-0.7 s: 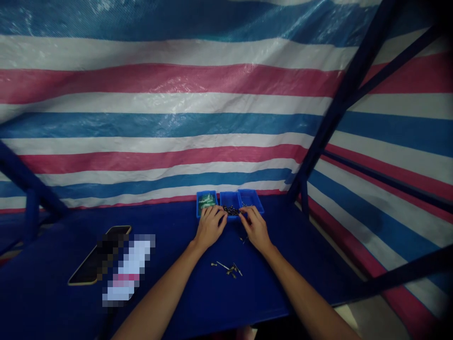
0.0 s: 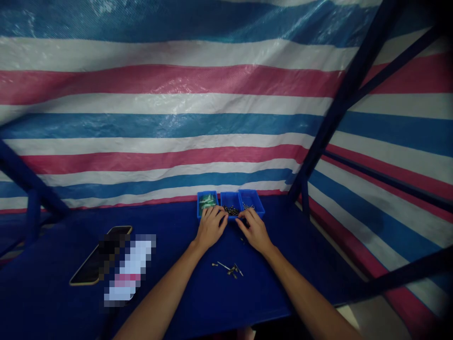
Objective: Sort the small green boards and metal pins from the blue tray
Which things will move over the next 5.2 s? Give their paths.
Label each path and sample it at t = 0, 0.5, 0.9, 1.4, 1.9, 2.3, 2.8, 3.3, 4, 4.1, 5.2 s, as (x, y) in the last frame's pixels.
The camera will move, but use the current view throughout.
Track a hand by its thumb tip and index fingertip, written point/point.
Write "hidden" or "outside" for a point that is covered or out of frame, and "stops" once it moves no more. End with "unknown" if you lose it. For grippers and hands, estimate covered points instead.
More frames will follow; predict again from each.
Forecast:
long silver metal pin: (224, 265) (224, 265) (226, 253) hidden hidden hidden hidden (230, 229) hidden hidden hidden
right hand: (239, 219)/(238, 218) (220, 259)/(229, 243) (224, 246)/(229, 243) (229, 240)/(231, 242) (228, 244)/(229, 244) (229, 233)/(229, 236) (235, 227)/(226, 227) (233, 227)/(228, 225) (238, 219)/(237, 221) (238, 219)/(239, 221) (253, 208)/(251, 207)

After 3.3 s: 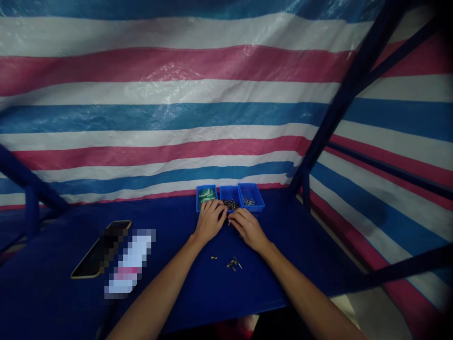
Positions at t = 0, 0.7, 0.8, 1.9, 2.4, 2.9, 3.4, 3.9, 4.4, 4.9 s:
right hand: (232, 220)/(227, 218) (237, 213)/(236, 214) (237, 212)/(238, 215) (253, 202)/(250, 201) (258, 200)/(261, 200) (261, 202)/(263, 202) (262, 201)/(265, 202) stops

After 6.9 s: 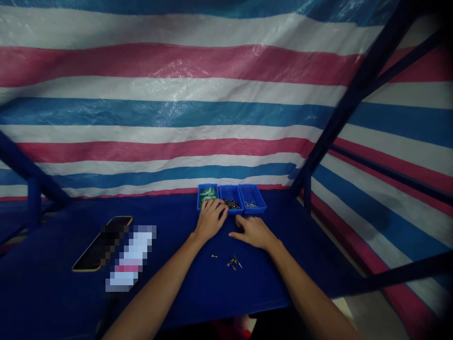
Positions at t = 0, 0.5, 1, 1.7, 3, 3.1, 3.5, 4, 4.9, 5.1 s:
right hand: (230, 233)/(239, 227) (231, 229)/(233, 226) (229, 233)/(230, 227) (229, 233)/(234, 230) (235, 220)/(232, 221) (237, 216)/(234, 217) (242, 209)/(240, 215) (247, 206)/(245, 208) (242, 210)/(237, 203) (241, 210)/(241, 206)

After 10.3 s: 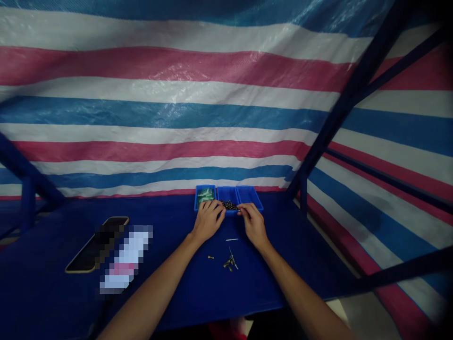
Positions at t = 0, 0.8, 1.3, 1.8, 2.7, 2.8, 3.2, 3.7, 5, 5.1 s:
thin silver metal pin: (231, 240) (231, 240) (231, 240) hidden hidden hidden (232, 213) hidden hidden hidden
right hand: (244, 209)/(237, 207) (241, 210)/(232, 206) (234, 216)/(231, 212) (220, 239)/(228, 236) (229, 227)/(230, 230) (230, 223)/(230, 225) (240, 218)/(229, 210) (240, 212)/(238, 213) (239, 211)/(234, 209) (239, 211)/(234, 209)

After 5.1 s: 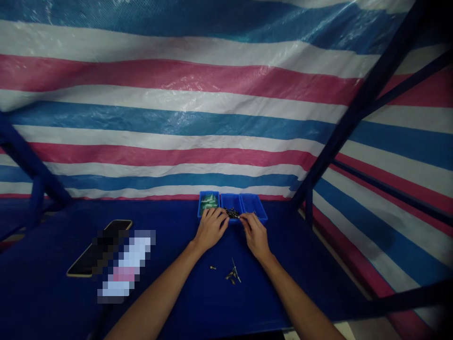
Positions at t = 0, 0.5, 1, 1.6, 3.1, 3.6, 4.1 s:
right hand: (244, 220)/(238, 218) (245, 220)/(242, 220) (239, 224)/(241, 227) (238, 222)/(233, 221) (254, 214)/(255, 212) (225, 260)/(233, 242) (223, 295)/(226, 250)

